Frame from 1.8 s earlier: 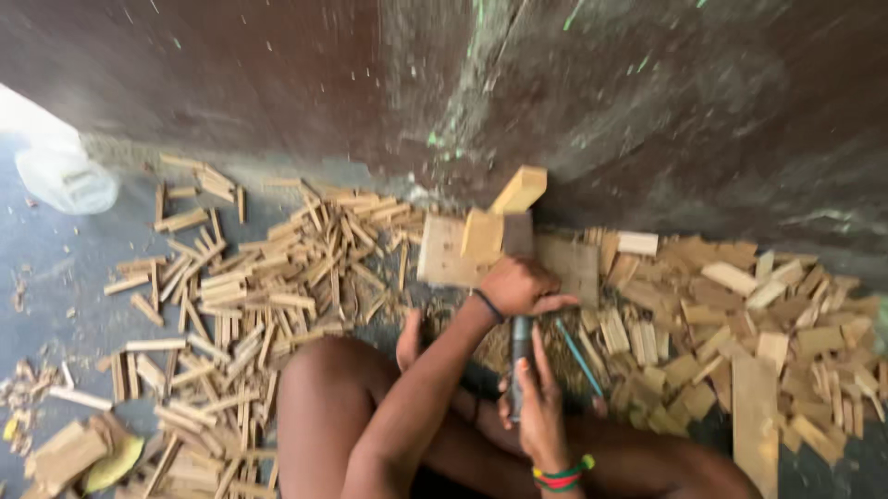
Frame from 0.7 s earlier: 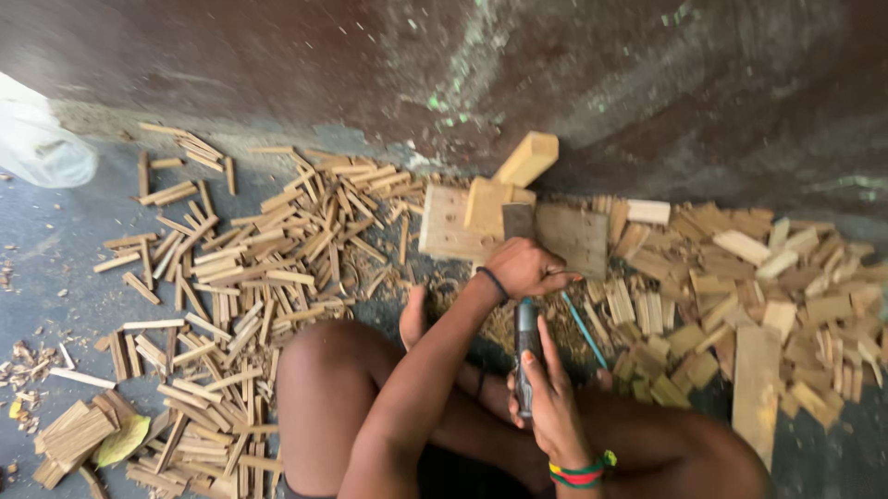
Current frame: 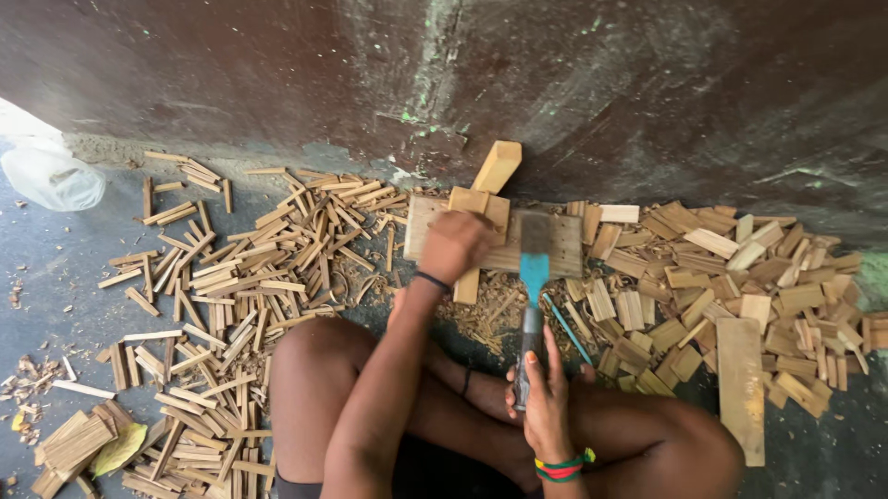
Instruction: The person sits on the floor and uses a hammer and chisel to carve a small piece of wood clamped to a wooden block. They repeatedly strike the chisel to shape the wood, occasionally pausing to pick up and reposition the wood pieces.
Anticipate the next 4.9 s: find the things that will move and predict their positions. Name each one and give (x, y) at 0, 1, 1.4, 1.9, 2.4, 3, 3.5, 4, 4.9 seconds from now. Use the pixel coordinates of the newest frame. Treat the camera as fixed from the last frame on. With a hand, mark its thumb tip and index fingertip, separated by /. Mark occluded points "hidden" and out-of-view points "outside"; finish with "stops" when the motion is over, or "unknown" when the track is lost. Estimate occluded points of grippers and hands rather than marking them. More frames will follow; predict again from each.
blue chisel with dark handle: (533, 308) (530, 325) (530, 321) (514, 325) (508, 320) (504, 320) (494, 286) (499, 280) (547, 326)
left hand: (490, 241)/(488, 232) (477, 227)/(461, 210) (483, 233)/(463, 200) (564, 308)/(544, 300) (555, 297)/(533, 293) (548, 288)/(527, 290) (539, 259)/(516, 259) (540, 268)/(522, 262) (476, 226)/(472, 213)
right hand: (530, 354)/(546, 325) (527, 371)/(543, 343) (528, 368)/(545, 339) (527, 373)/(532, 341) (528, 367)/(529, 335) (516, 369)/(523, 337) (498, 329)/(510, 299) (504, 321)/(512, 295) (548, 370)/(559, 346)

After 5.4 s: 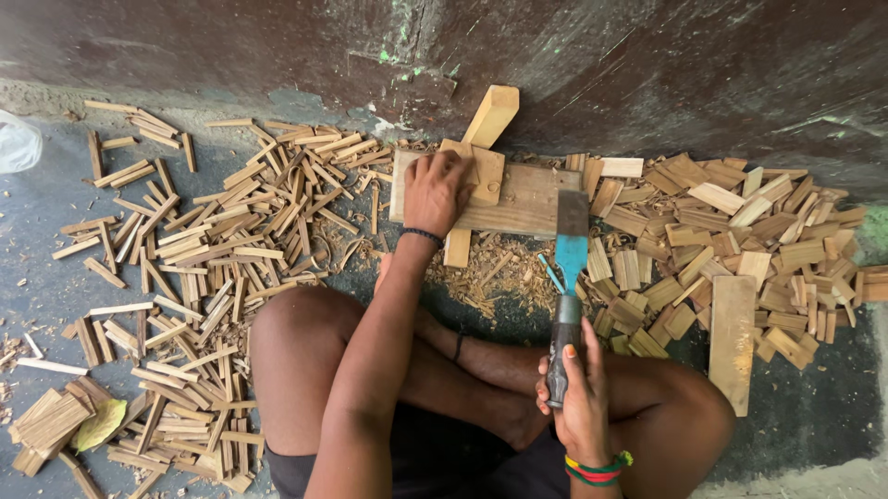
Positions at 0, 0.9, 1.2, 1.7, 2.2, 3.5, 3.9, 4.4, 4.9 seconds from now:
blue chisel with dark handle: (569, 295) (533, 286) (512, 290) (507, 288) (500, 276) (506, 271) (514, 255) (504, 264) (507, 251)
left hand: (473, 186)/(470, 159) (508, 209)/(490, 149) (566, 282)/(557, 253) (555, 271)/(531, 269) (552, 255)/(519, 256) (551, 240)/(540, 238) (557, 217)/(551, 215) (553, 228)/(532, 230) (544, 213)/(524, 221)
right hand: (569, 347)/(581, 318) (542, 337)/(552, 303) (529, 343)/(534, 310) (521, 342)/(527, 310) (501, 323)/(513, 293) (514, 318)/(520, 290) (516, 298)/(526, 269) (515, 312)/(522, 280) (511, 295)/(520, 265)

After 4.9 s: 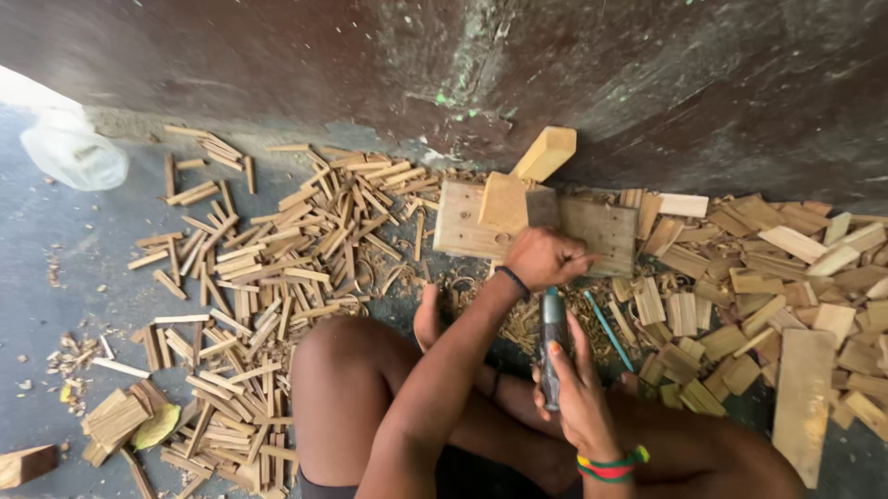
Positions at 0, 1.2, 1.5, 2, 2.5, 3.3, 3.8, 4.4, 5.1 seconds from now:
blue chisel with dark handle: (549, 294) (619, 327) (618, 326) (611, 328) (601, 311) (595, 303) (597, 298) (600, 292) (601, 310)
thin wooden stick: hidden (555, 215) (523, 244) (242, 475) hidden hidden hidden hidden hidden
left hand: (591, 257)/(568, 263) (517, 207)/(505, 205) (470, 228)/(474, 229) (237, 457)/(223, 450) outside (211, 250)/(198, 229) (166, 213)/(164, 201) (174, 210)/(186, 205) (283, 233)/(273, 233)
right hand: (551, 343)/(562, 310) (608, 372)/(623, 347) (606, 368)/(619, 344) (599, 370)/(618, 343) (585, 357)/(606, 332) (570, 332)/(609, 309) unknown

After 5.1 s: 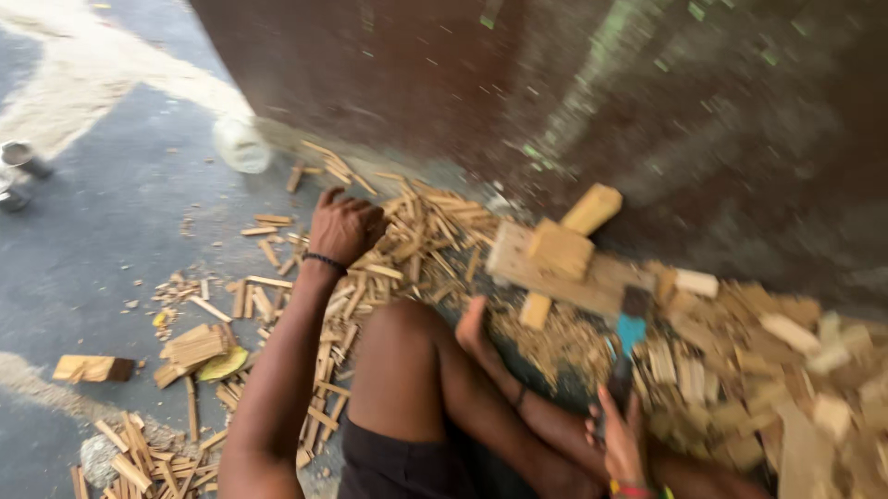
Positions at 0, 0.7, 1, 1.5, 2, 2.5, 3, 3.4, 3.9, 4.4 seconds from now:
thin wooden stick: hidden hidden (573, 258) (574, 255) (575, 251) (576, 247) (576, 245) (588, 241) (586, 245) (581, 245)
left hand: (387, 221)/(378, 221) (576, 266)/(555, 267) (579, 264)/(557, 270) (586, 244)/(561, 251) (566, 262)/(552, 249) (568, 263)/(560, 246) (572, 269)/(561, 241) (626, 316)/(625, 291) (564, 235)/(586, 234) (569, 238)/(578, 235)
right hand: (601, 390)/(610, 392) (611, 391)/(614, 389) (608, 392)/(613, 387) (607, 393)/(611, 392) (605, 393)/(610, 390) (602, 394)/(608, 392) (605, 395)/(621, 382) (612, 401)/(639, 380) (604, 401)/(633, 383) (600, 399)/(631, 382)

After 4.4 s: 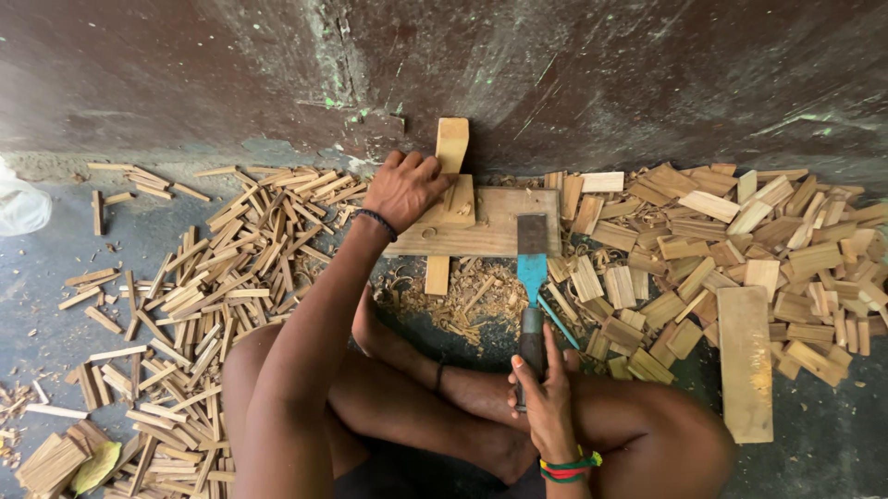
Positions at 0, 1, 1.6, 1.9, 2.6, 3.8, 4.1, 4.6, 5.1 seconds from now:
blue chisel with dark handle: (531, 309) (530, 311) (529, 311) (540, 313) (532, 317) (471, 318) (474, 323) (471, 319) (467, 314)
left hand: (437, 188)/(448, 180) (452, 184)/(435, 199) (453, 179)/(434, 193) (440, 190)/(425, 190) (441, 220)/(426, 191) (523, 305)/(518, 264) (523, 309)/(513, 293) (520, 298)/(494, 297) (513, 291)/(491, 291)
right hand: (514, 361)/(546, 325) (511, 362)/(542, 328) (511, 362)/(543, 328) (529, 361)/(553, 328) (522, 367)/(546, 336) (483, 373)/(498, 334) (484, 375)/(494, 338) (482, 370)/(493, 335) (465, 366)/(486, 331)

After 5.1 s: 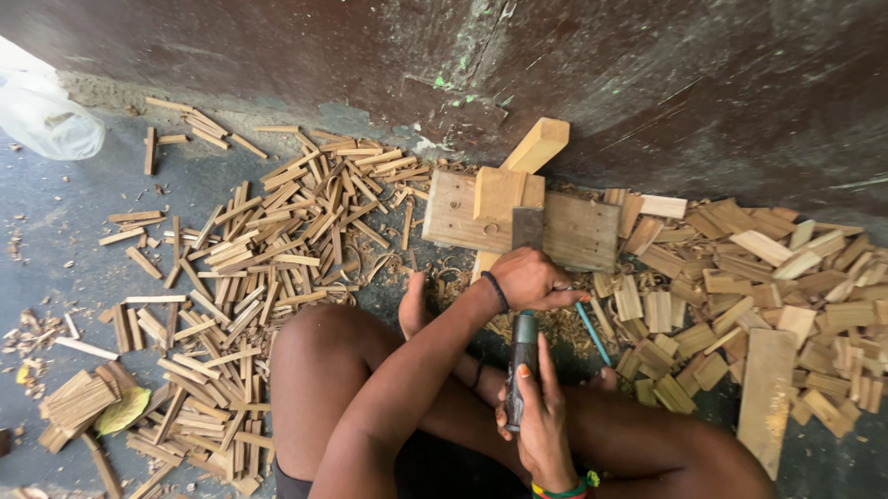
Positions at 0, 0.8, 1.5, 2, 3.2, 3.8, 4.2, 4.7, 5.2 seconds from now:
blue chisel with dark handle: (526, 315) (553, 284) (542, 307) (537, 304) (601, 273) (576, 313) (575, 311) (574, 317) (549, 317)
left hand: (581, 300)/(552, 295) (607, 277)/(592, 258) (592, 292)/(569, 286) (589, 280)/(562, 279) (558, 246)/(545, 236) (519, 215)/(519, 189) (516, 212)/(507, 187) (589, 281)/(584, 240) (600, 313)/(575, 300)
right hand: (522, 367)/(540, 334) (554, 328)/(565, 296) (543, 364)/(558, 325) (537, 355)/(555, 319) (594, 327)/(605, 291) (565, 357)/(588, 327) (560, 360)/(586, 329) (571, 370)/(586, 336) (571, 369)/(564, 336)

